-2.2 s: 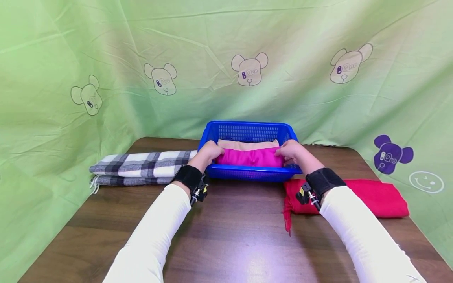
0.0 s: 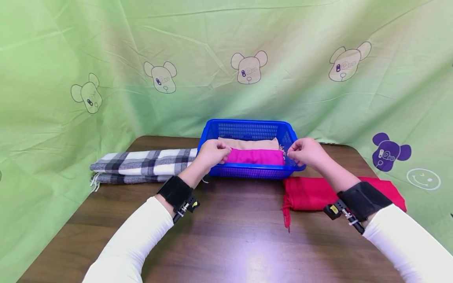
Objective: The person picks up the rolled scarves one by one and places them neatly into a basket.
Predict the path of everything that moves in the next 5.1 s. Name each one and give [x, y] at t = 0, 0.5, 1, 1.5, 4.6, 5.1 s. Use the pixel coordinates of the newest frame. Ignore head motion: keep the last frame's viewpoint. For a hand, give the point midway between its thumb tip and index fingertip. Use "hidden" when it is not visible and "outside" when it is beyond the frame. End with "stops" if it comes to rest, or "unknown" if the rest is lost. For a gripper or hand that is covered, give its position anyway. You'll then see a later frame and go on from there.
left hand: [231, 152] [238, 162] [249, 175] [261, 189] [290, 193] [293, 192]
right hand: [293, 156] [301, 164] [313, 170] [325, 177] unknown

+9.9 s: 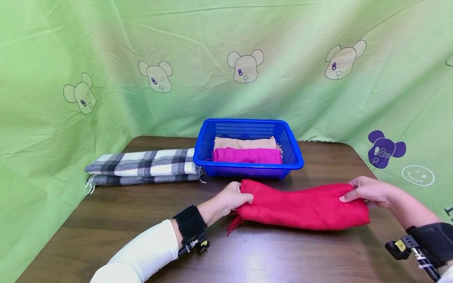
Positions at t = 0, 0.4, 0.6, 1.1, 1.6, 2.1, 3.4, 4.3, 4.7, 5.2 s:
red rolled scarf: [303, 208] [296, 208] [291, 208] [282, 207] [269, 205] [263, 204] [260, 184] [261, 166] [261, 159] [258, 148]
left hand: [250, 202] [243, 200] [240, 199] [230, 198] [218, 198] [211, 197] [204, 178] [208, 161] [209, 153] [210, 141]

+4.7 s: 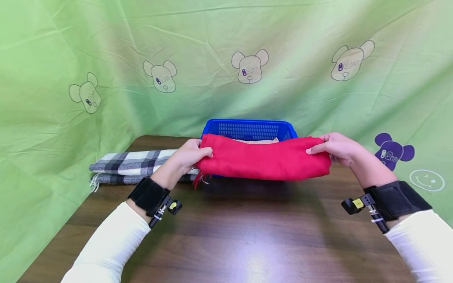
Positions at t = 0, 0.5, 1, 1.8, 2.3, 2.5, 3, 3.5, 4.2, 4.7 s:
red rolled scarf: [264, 160] [262, 149] [262, 143] [260, 130] [257, 132] [255, 134] [252, 137] [251, 140] stops
left hand: [212, 154] [213, 142] [212, 134] [212, 123] [213, 125] [212, 127] [212, 129] [213, 132] [211, 133] [209, 133]
right hand: [311, 151] [306, 142] [304, 133] [304, 122] [300, 124] [297, 124] [292, 125] [292, 130] [296, 131] [289, 134]

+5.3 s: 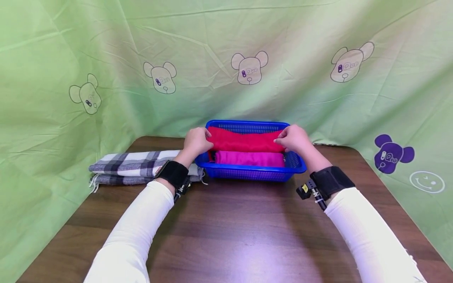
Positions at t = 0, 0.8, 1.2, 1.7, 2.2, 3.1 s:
left hand: [210, 140] [203, 150] [193, 156] [176, 163] [155, 164] [102, 157]
right hand: [280, 141] [266, 154] [255, 160] [240, 170] [219, 185] [195, 183]

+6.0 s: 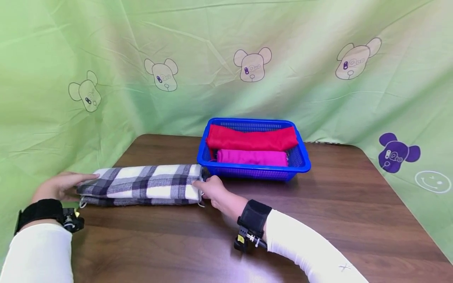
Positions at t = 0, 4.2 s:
gray and white plaid scarf: [142, 185] [182, 201]
left hand: [85, 180] [124, 190]
right hand: [197, 184] [245, 200]

